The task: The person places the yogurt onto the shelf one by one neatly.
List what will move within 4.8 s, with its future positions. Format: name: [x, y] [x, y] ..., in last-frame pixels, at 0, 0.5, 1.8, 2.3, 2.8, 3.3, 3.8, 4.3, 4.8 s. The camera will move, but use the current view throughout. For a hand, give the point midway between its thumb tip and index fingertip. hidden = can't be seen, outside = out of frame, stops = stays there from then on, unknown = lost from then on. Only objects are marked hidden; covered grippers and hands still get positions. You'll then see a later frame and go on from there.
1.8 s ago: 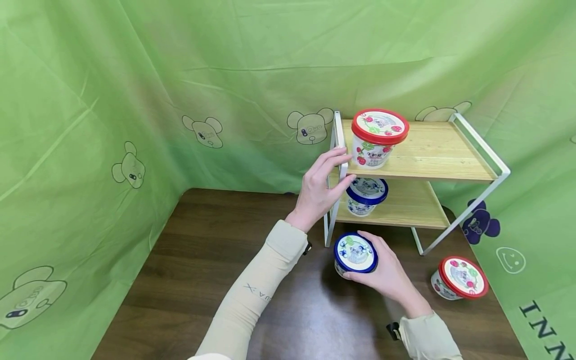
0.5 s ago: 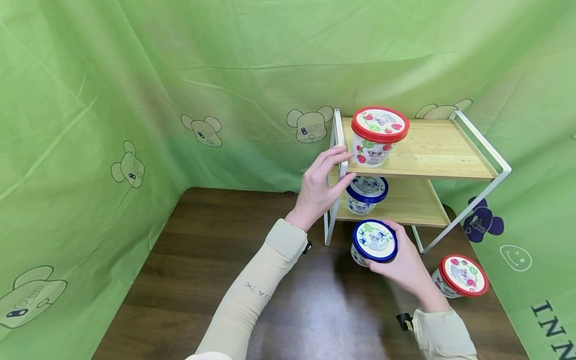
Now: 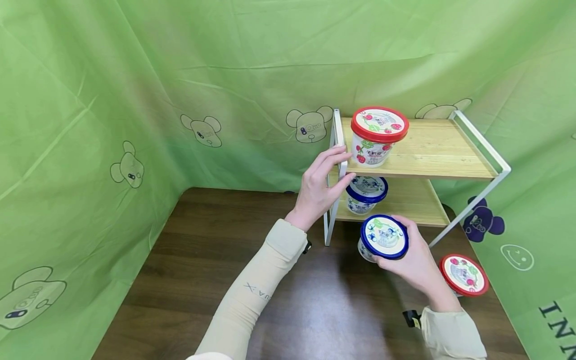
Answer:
blue-lidded yogurt cup: [383, 240] [393, 234] [419, 218] [421, 211] [423, 205] [424, 201] [423, 198] stops
right hand: [391, 238] [403, 232] [433, 216] [435, 210] [438, 201] [439, 196] [437, 191] stops

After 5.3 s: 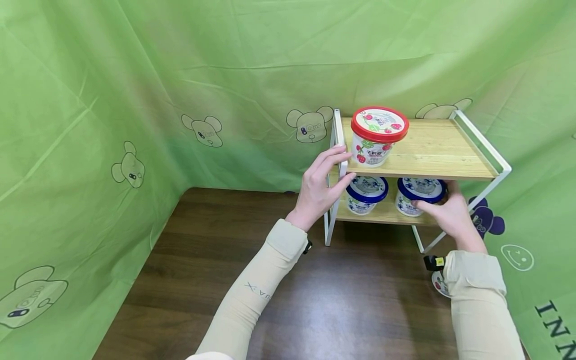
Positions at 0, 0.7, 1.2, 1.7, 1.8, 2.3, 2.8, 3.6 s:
right hand: [437, 186] [436, 185] [439, 180] [440, 181] [441, 182] [448, 190] [457, 198] [472, 207]

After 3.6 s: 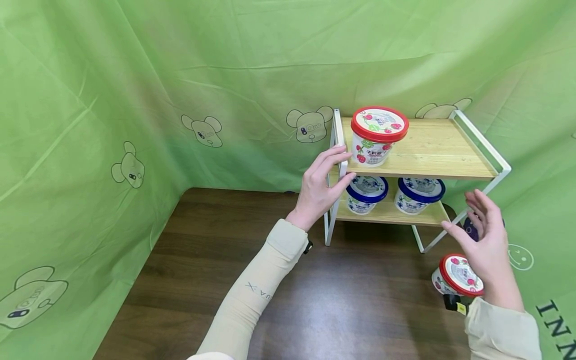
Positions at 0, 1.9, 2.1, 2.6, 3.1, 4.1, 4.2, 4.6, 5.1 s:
right hand: [472, 207] [499, 236] [495, 245] [489, 258] [481, 267] [473, 273] stops

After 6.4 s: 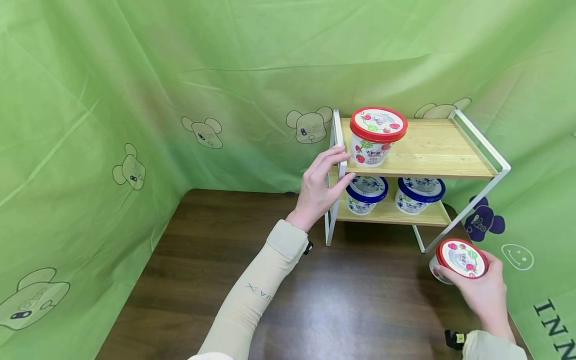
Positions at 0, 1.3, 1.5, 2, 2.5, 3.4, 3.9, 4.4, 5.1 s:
red-lidded yogurt cup: [459, 262] [464, 248] [464, 246] [465, 240] [467, 236] [475, 220] [482, 215] [485, 209] [486, 197]
right hand: [471, 261] [474, 245] [475, 243] [477, 237] [481, 232] [488, 217] [494, 210] [498, 202] [500, 189]

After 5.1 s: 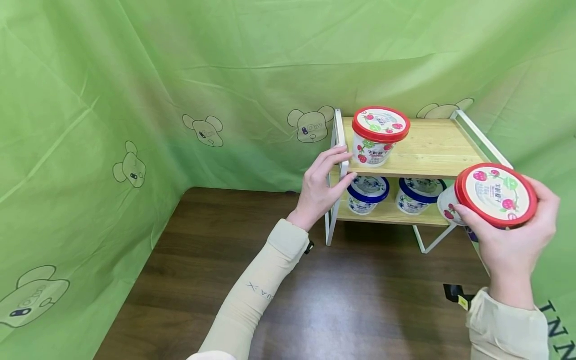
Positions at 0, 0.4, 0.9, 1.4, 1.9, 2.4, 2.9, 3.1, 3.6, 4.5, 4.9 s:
red-lidded yogurt cup: [489, 198] [493, 185] [492, 159] [484, 153] [481, 146] [481, 133] [472, 133] [470, 133] [466, 135] [459, 135] [458, 136]
right hand: [503, 190] [507, 175] [505, 149] [495, 141] [494, 133] [493, 120] [489, 121] [487, 121] [480, 120] [474, 121] [483, 118]

